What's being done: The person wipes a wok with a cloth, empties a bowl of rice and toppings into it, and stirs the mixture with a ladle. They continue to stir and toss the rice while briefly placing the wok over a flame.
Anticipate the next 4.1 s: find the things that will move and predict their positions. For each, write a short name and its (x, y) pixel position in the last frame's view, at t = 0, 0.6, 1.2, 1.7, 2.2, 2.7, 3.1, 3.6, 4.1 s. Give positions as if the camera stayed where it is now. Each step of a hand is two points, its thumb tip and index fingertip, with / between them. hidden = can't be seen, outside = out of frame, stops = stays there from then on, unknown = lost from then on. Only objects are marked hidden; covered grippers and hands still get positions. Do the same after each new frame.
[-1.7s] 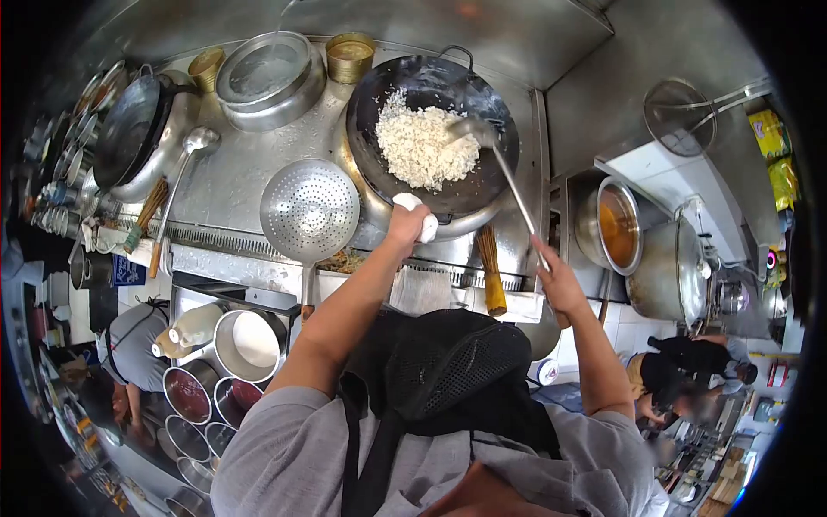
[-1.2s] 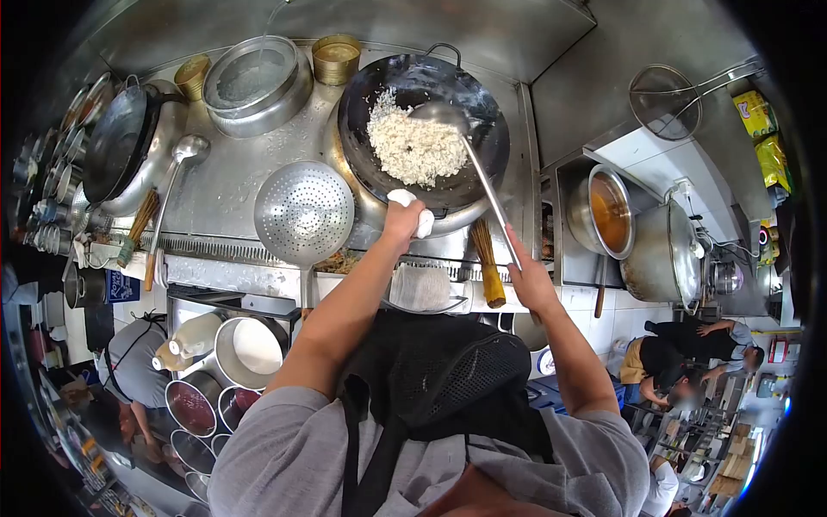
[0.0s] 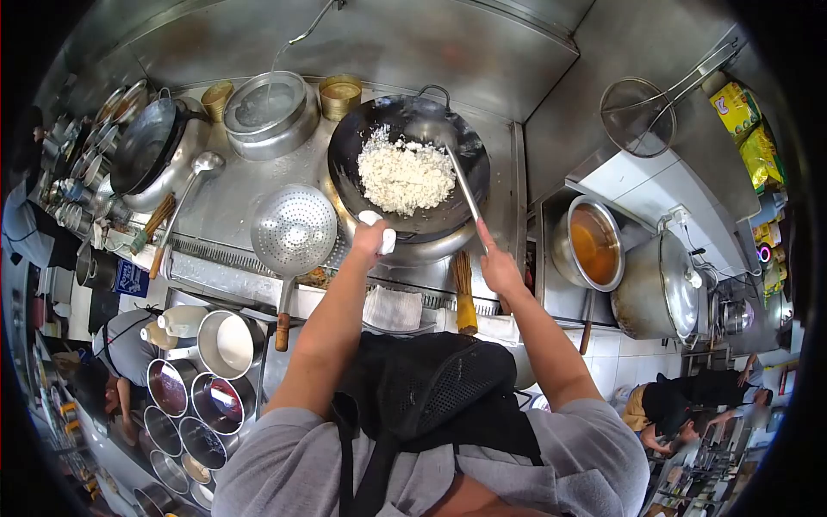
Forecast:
steel ladle with wooden handle: (463, 181) (459, 186) (429, 200) (432, 159) (453, 203) (454, 221) (427, 218) (454, 246) (450, 251)
rice mixture: (406, 176) (399, 174) (394, 176) (393, 173) (400, 179) (411, 176) (411, 179) (405, 171) (394, 157)
right hand: (488, 259)/(484, 219) (484, 264)/(481, 224) (461, 264)/(454, 223) (449, 215)/(448, 177) (514, 257)/(491, 223) (520, 276)/(494, 245) (475, 280)/(462, 243) (499, 319)/(483, 279) (490, 325)/(476, 284)

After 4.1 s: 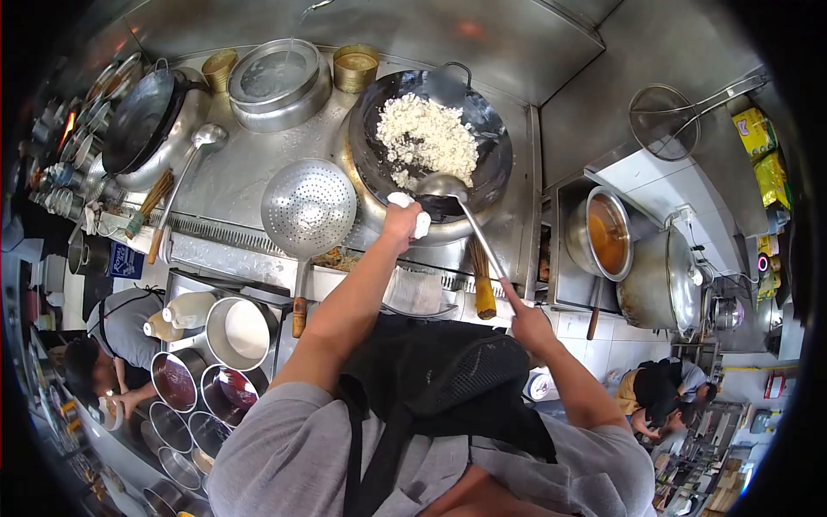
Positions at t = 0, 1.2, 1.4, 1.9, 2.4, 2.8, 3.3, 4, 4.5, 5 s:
black wok: (432, 145) (434, 145) (432, 144) (433, 199) (432, 189) (440, 163) (434, 144) (431, 141) (434, 144) (435, 147)
steel ladle with wooden handle: (481, 237) (485, 182) (485, 222) (492, 259) (494, 239) (494, 240) (502, 226) (473, 188) (457, 190) (467, 195)
white folded cloth: (412, 213) (411, 212) (412, 213) (407, 287) (399, 264) (418, 225) (415, 214) stops
rice mixture: (426, 136) (428, 130) (430, 124) (428, 181) (432, 174) (433, 173) (428, 154) (417, 149) (426, 143) (427, 147)
left hand: (420, 202)/(419, 204) (421, 203)/(420, 205) (420, 203)/(419, 206) (422, 256)/(420, 243) (407, 255)/(406, 249) (424, 214)/(428, 217) (424, 204)/(421, 205) stops
right hand: (517, 312)/(506, 271) (515, 250)/(500, 210) (522, 298)/(506, 256) (550, 334)/(528, 293) (533, 322)/(523, 281) (543, 306)/(529, 265) (537, 297)/(527, 259) (497, 264)/(495, 222) (489, 259)/(482, 219) (490, 252)/(487, 214)

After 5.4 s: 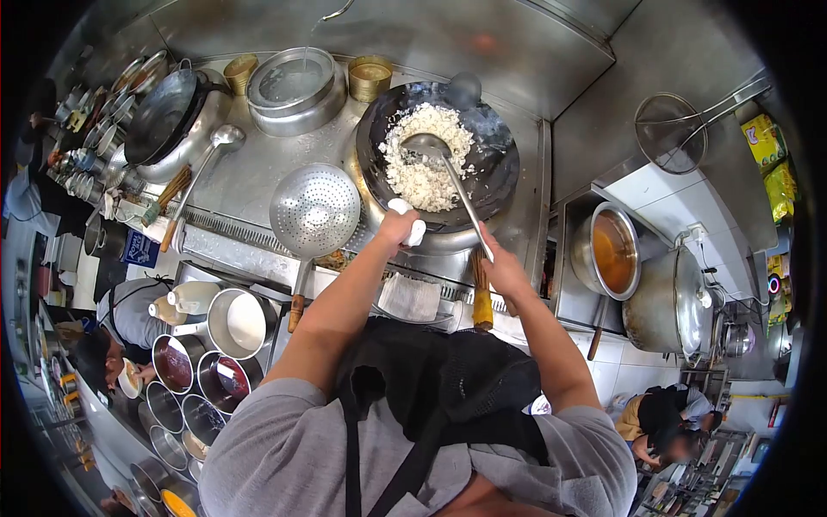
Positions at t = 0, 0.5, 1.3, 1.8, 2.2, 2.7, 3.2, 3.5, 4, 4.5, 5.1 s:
black wok: (437, 156) (437, 156) (435, 154) (437, 154) (437, 153) (439, 154) (439, 166) (430, 189) (433, 154) (426, 196) (435, 158)
steel ladle with wooden handle: (465, 200) (476, 188) (468, 190) (469, 193) (486, 190) (472, 223) (477, 256) (484, 238) (439, 197) (482, 276) (487, 236)
white folded cloth: (408, 221) (409, 220) (407, 220) (406, 219) (405, 218) (409, 221) (414, 232) (391, 277) (409, 219) (403, 275) (410, 225)
rice mixture: (426, 156) (423, 157) (421, 156) (425, 155) (424, 158) (431, 162) (428, 179) (441, 162) (431, 154) (419, 196) (431, 157)
left hand: (417, 208)/(416, 211) (417, 209)/(415, 213) (415, 209)/(413, 215) (414, 206)/(411, 212) (415, 207)/(412, 213) (418, 211)/(417, 212) (422, 221)/(423, 224) (399, 266)/(400, 260) (418, 210)/(418, 212) (416, 252)/(415, 244) (419, 214)/(418, 214)
right hand: (489, 260)/(485, 219) (499, 265)/(498, 225) (492, 258)/(489, 217) (491, 253)/(490, 215) (501, 251)/(506, 212) (506, 298)/(499, 255) (525, 339)/(516, 294) (525, 319)/(518, 274) (476, 269)/(464, 228) (546, 350)/(523, 307) (502, 311)/(507, 273)

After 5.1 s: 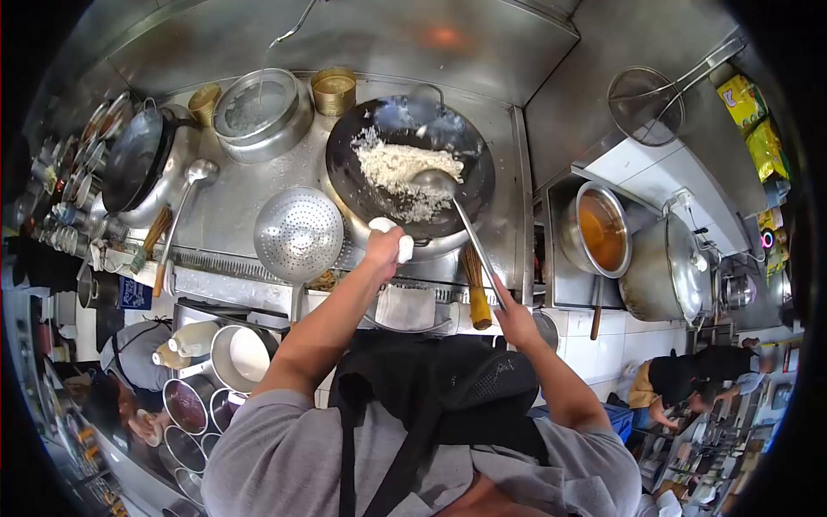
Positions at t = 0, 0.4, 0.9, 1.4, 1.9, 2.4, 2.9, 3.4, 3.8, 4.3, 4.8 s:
black wok: (410, 167) (399, 151) (402, 152) (405, 155) (410, 150) (414, 157) (414, 157) (414, 157) (414, 157) (414, 157) (392, 163)
steel ladle with wooden handle: (473, 238) (501, 140) (439, 175) (444, 197) (478, 153) (499, 172) (481, 204) (456, 147) (441, 153) (470, 148) (434, 168)
white folded cloth: (394, 238) (388, 230) (387, 229) (387, 228) (388, 228) (359, 257) (344, 312) (345, 321) (343, 327) (344, 304) (396, 235)
left hand: (402, 226)/(401, 226) (394, 220)/(393, 218) (394, 220)/(392, 219) (394, 218)/(391, 222) (393, 219)/(389, 217) (356, 236)/(361, 240) (341, 297)/(344, 299) (354, 314)/(345, 307) (352, 322)/(338, 314) (353, 294)/(351, 291) (393, 211)/(403, 224)
right hand: (498, 309)/(498, 272) (490, 239)/(492, 210) (457, 240)/(450, 217) (471, 248)/(461, 229) (491, 225)/(484, 201) (512, 241)/(507, 216) (507, 259)/(498, 238) (481, 198)/(471, 181) (470, 201)/(460, 182) (504, 203)/(491, 183) (466, 231)/(457, 209)

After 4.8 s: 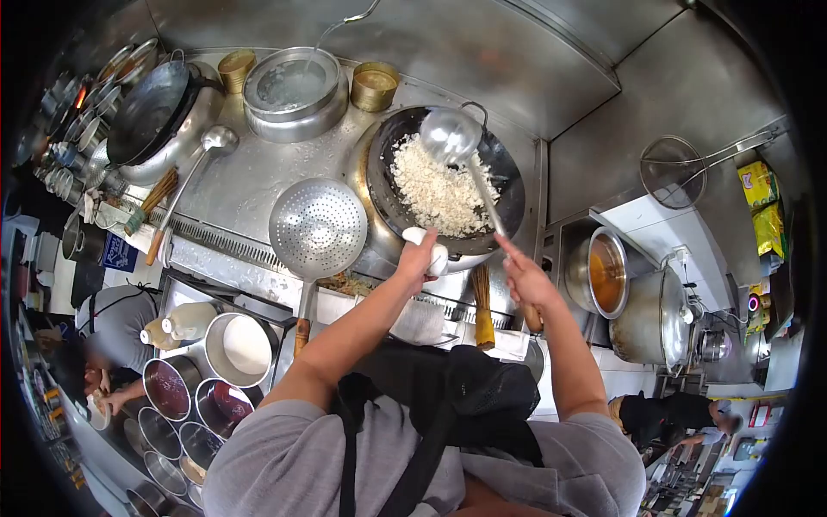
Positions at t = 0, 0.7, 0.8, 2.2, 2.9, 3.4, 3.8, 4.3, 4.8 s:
black wok: (445, 180) (453, 187) (458, 190) (462, 190) (451, 171) (444, 171) (455, 176) (471, 188) (492, 238)
steel ladle with wooden handle: (485, 194) (484, 249) (508, 254) (506, 288) (510, 229) (463, 185) (495, 258) (487, 262) (512, 307)
white folded cloth: (429, 249) (429, 249) (428, 249) (429, 248) (427, 248) (422, 244) (420, 243) (422, 247) (426, 304)
rice mixture: (442, 185) (455, 186) (462, 192) (467, 197) (446, 163) (440, 162) (461, 165) (483, 176) (508, 256)
left hand: (431, 226)/(437, 239) (438, 238)/(438, 241) (440, 239)/(439, 243) (440, 237)/(438, 239) (437, 240)/(435, 236) (429, 236)/(428, 234) (429, 233)/(428, 235) (432, 236)/(431, 242) (433, 291)/(435, 290)
right hand: (505, 260)/(497, 237) (528, 315)/(512, 276) (549, 323)/(533, 284) (537, 368)/(533, 326) (528, 310)/(524, 268) (488, 264)/(490, 220) (537, 317)/(524, 284) (531, 329)/(520, 292) (567, 370)/(552, 331)

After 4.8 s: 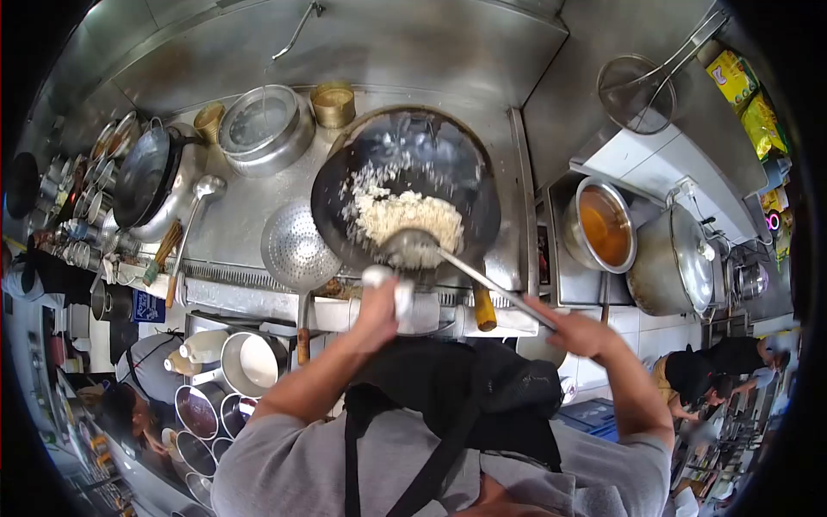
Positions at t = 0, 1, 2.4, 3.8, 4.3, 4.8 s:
black wok: (404, 209) (409, 195) (408, 172) stops
steel ladle with wooden handle: (478, 277) (460, 212) (438, 218) (462, 206) (462, 211) (467, 230)
white folded cloth: (393, 291) (398, 282) (364, 306) (354, 308) (371, 290) (396, 250)
rice mixture: (406, 220) (414, 174) (399, 188) (408, 170) stops
left hand: (396, 277)/(400, 275) (405, 267)/(401, 251) (376, 300)/(370, 292) (363, 299)/(356, 292) (377, 276)/(377, 270) (384, 225)/(397, 234)
right hand: (556, 335)/(528, 294) (509, 285)/(493, 246) (453, 389)/(470, 346) (501, 260)/(489, 221) (517, 289)/(503, 246) (517, 292)/(501, 255)

